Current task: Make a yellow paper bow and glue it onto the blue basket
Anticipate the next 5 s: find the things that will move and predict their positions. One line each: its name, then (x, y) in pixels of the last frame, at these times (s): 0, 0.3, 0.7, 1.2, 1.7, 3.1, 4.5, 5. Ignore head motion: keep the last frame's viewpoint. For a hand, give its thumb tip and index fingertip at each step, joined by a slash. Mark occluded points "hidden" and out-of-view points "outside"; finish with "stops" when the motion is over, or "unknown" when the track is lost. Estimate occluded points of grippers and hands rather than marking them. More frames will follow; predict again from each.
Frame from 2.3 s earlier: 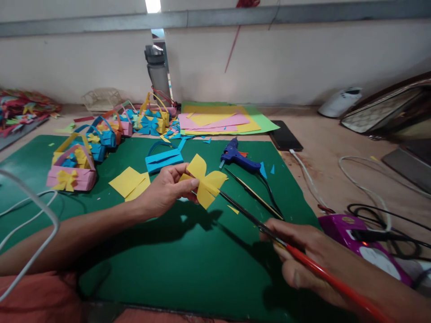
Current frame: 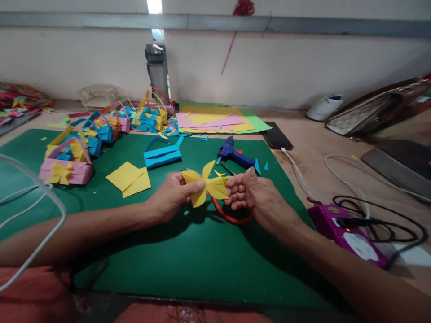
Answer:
yellow paper bow: (206, 185) (206, 186) (209, 190) (209, 191) (209, 186) (207, 188) (199, 163) (197, 163)
scissors with red and yellow handles: (219, 196) (219, 196) (219, 196) (219, 196) (219, 196) (219, 196) (217, 188) (246, 177)
left hand: (210, 184)/(205, 188) (210, 185)/(206, 188) (214, 189)/(205, 198) (215, 188)/(209, 193) (213, 189)/(210, 192) (212, 187)/(207, 191) (198, 162)/(199, 168) (202, 163)/(197, 168)
right hand: (233, 170)/(227, 186) (220, 188)/(220, 190) (222, 195)/(226, 199) (221, 194)/(225, 197) (222, 192)/(225, 196) (222, 200)/(228, 210) (237, 199)/(232, 192) (237, 205)/(237, 175)

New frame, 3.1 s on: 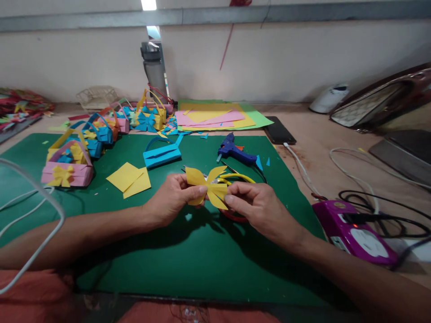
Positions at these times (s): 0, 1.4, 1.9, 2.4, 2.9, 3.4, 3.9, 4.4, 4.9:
yellow paper bow: (207, 187) (198, 161) (196, 161) (188, 155) (193, 160) (196, 161) (198, 164) (200, 169) (201, 171)
scissors with red and yellow handles: (220, 186) (218, 186) (245, 173) (237, 192) (240, 201) (239, 203) stops
left hand: (211, 186)/(207, 189) (197, 160)/(198, 167) (199, 161)/(195, 167) (192, 154)/(191, 156) (195, 159)/(194, 162) (200, 161)/(196, 168) (201, 164)/(194, 179) (204, 169)/(199, 177) (205, 171)/(198, 183)
right hand: (222, 198)/(228, 208) (238, 197)/(233, 190) (238, 203)/(237, 173) (254, 212)/(224, 191) (237, 196)/(225, 203) (233, 199)/(221, 203) (232, 200)/(220, 206) stops

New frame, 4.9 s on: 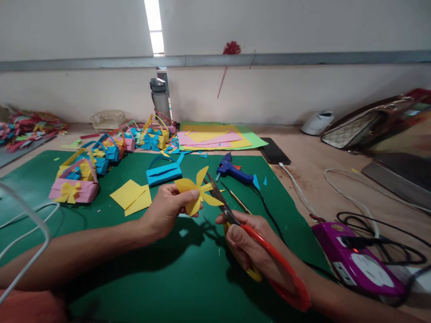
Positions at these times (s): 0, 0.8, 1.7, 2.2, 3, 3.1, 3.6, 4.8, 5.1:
yellow paper bow: (199, 190) (165, 134) (190, 194) (189, 192) (208, 219) (205, 223) (209, 220) stops
scissors with red and yellow handles: (235, 224) (227, 212) (218, 177) (190, 161) (191, 165) stops
blue hot glue gun: (231, 169) (231, 169) (231, 169) (231, 169) (231, 169) (231, 169) (230, 170) (255, 194) (250, 200)
left hand: (202, 191)/(196, 202) (172, 129)/(173, 136) (191, 187)/(189, 205) (194, 191)/(197, 214) (202, 265)/(198, 262) (200, 248)/(200, 243) (204, 239)/(202, 232) (211, 246)/(209, 236) (207, 250)/(205, 238)
right hand: (223, 220)/(217, 224) (212, 228)/(217, 218) (215, 177)/(216, 178) (187, 161)/(191, 157) (214, 210)/(206, 197) (213, 211)/(205, 200) (244, 179)/(242, 174) (239, 204)/(245, 212) (240, 215)/(236, 213)

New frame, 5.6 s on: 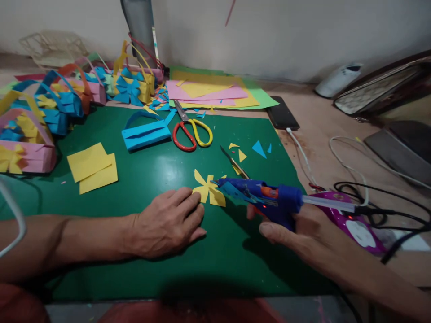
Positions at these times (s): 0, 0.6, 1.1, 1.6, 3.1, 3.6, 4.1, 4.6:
blue hot glue gun: (266, 197) (271, 183) (270, 181) (274, 189) (263, 208) (267, 189) (241, 135) (244, 140)
left hand: (206, 230)/(200, 211) (194, 181)/(203, 176) (202, 174)/(207, 176) (206, 204)/(206, 197) (211, 240)/(199, 219) (199, 189)/(198, 181) (192, 176)/(193, 178) (192, 165)/(198, 164)
right hand: (252, 216)/(249, 216) (253, 199)/(258, 214) (252, 196)/(261, 215) (255, 204)/(257, 217) (252, 225)/(248, 223) (295, 201)/(280, 176) (260, 139)/(247, 119) (213, 179)/(213, 177)

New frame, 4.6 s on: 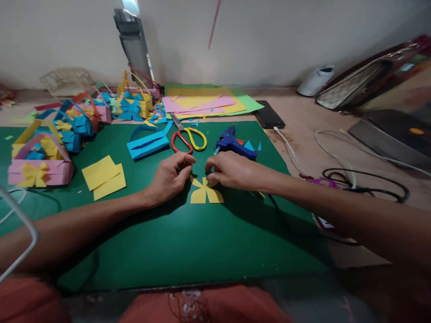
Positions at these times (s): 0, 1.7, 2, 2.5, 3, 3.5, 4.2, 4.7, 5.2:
yellow paper bow: (205, 189) (187, 165) (190, 171) (193, 175) stops
scissors with red and yellow handles: (183, 132) (225, 96) (255, 193) (242, 202) (240, 203) stops
left hand: (190, 166)/(195, 165) (192, 161)/(184, 168) (195, 169)/(184, 170) (199, 173)/(183, 174) stops
right hand: (210, 177)/(210, 177) (205, 103)/(206, 104) (253, 210)/(236, 187) (244, 208)/(226, 212) (240, 210)/(222, 212) (235, 209)/(224, 212) (225, 209)/(225, 214) (227, 208)/(224, 214) (236, 211)/(224, 215)

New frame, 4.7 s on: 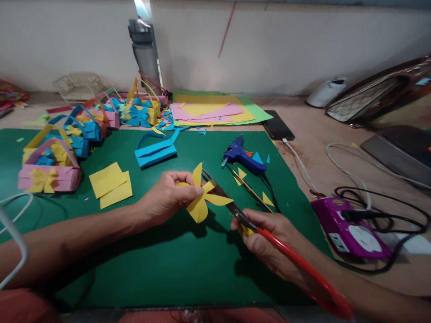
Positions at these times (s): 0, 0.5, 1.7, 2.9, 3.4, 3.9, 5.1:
yellow paper bow: (203, 193) (203, 193) (206, 202) stops
scissors with red and yellow handles: (251, 226) (250, 226) (197, 131) (190, 140) stops
blue hot glue gun: (240, 153) (240, 153) (240, 153) (241, 152) (287, 171) hidden (245, 199)
left hand: (207, 193)/(192, 192) (207, 191)/(191, 191) (209, 196)/(215, 214) (211, 229)/(206, 218) (206, 226)/(202, 214) (205, 227)/(198, 215) (204, 223)/(202, 210)
right hand: (239, 233)/(233, 234) (250, 238)/(233, 234) (189, 134)/(196, 136) (244, 158)/(246, 146) (272, 182)/(286, 204) unknown

